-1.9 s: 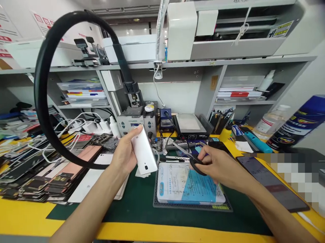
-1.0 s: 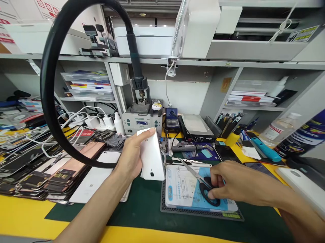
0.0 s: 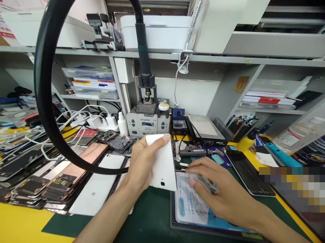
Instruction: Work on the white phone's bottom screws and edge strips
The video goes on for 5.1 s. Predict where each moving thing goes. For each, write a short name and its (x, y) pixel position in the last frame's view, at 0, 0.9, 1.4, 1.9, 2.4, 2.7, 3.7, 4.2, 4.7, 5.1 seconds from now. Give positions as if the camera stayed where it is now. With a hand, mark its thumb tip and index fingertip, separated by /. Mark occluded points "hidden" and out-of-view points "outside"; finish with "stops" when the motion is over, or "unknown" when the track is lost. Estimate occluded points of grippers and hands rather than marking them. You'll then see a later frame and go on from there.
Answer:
white smartphone: (161, 163) (185, 177) (196, 193) (195, 193) (196, 193) (196, 193) hidden hidden (205, 201) (202, 200)
left hand: (169, 138)/(166, 141) (192, 156)/(182, 163) (206, 160)/(190, 169) (207, 162)/(189, 172) (207, 160)/(187, 172) (205, 162)/(188, 173) unknown
right hand: (193, 184)/(186, 178) (194, 190)/(200, 203) (212, 182)/(213, 163) (213, 183)/(212, 159) (212, 184)/(210, 166) (214, 187)/(214, 169) (230, 192)/(228, 178) (216, 181)/(206, 176) (210, 178)/(208, 185) (210, 175)/(201, 174)

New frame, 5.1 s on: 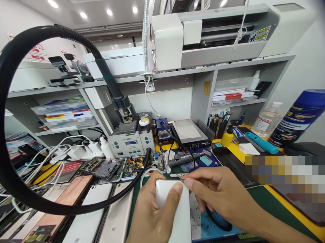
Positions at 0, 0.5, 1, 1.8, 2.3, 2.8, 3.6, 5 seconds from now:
left hand: (185, 182)/(171, 198) (188, 186)/(173, 198) (179, 184)/(173, 195) (181, 188)/(179, 196) (178, 183)/(177, 188) (184, 180)/(177, 191) (185, 179)/(174, 195) (184, 180)/(174, 194)
right hand: (184, 185)/(180, 185) (186, 186)/(189, 199) (185, 194)/(187, 195) (191, 185)/(190, 197) (193, 196)/(187, 191) (192, 198)/(184, 193) (194, 185)/(190, 198) (194, 182)/(189, 197)

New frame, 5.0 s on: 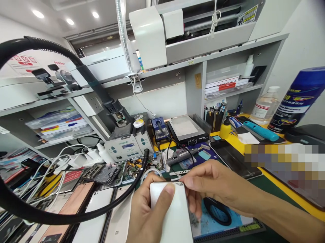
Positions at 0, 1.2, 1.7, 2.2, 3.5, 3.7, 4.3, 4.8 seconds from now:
white smartphone: (174, 217) hidden (174, 212) (176, 213) (177, 213) (176, 213) (179, 216) (164, 205)
right hand: (185, 182)/(181, 198) (184, 184)/(181, 192) (184, 186)/(177, 179) (184, 180)/(177, 174) (186, 179)/(179, 178) (186, 177)/(180, 177) (182, 182)/(180, 185) (205, 183)/(207, 186)

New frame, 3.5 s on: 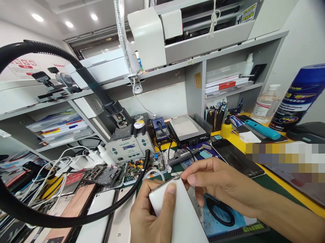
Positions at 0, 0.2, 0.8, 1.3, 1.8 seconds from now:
white smartphone: (180, 215) (179, 215) (182, 218) (167, 206) (162, 189)
black-handled scissors: (206, 198) (206, 198) (206, 198) (206, 198) (207, 206)
left hand: (175, 180)/(167, 199) (174, 178)/(166, 199) (180, 182)/(171, 201) (153, 168)/(152, 177) (143, 167)/(145, 166)
right hand: (189, 180)/(182, 179) (188, 178)/(182, 178) (184, 183)/(183, 186) (208, 184)/(210, 186) (221, 210)/(227, 208)

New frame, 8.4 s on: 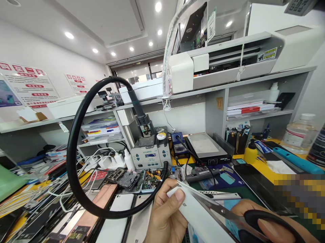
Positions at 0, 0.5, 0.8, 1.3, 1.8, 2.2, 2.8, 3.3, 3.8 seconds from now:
white smartphone: (199, 217) (198, 217) (198, 216) (202, 215) (207, 222) (206, 230) stops
black-handled scissors: hidden hidden (232, 201) (225, 196) (217, 191) (211, 190) (206, 197) stops
left hand: (182, 191)/(180, 187) (187, 187)/(184, 190) (188, 185)/(185, 189) (186, 181)/(185, 182) (191, 190)/(189, 198) (179, 186)/(179, 189) (179, 182)/(182, 187) stops

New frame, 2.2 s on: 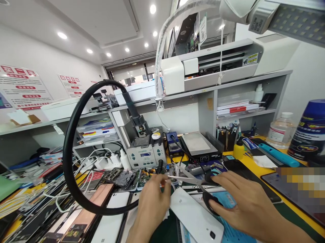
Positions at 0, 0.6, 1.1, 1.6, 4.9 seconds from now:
black-handled scissors: (199, 182) (195, 189) (194, 190) (194, 189) hidden
left hand: (171, 180)/(171, 184) (170, 176)/(173, 181) (170, 176)/(173, 181) (169, 176)/(173, 180) outside
right hand: (213, 192)/(212, 180) (207, 198)/(205, 184) stops

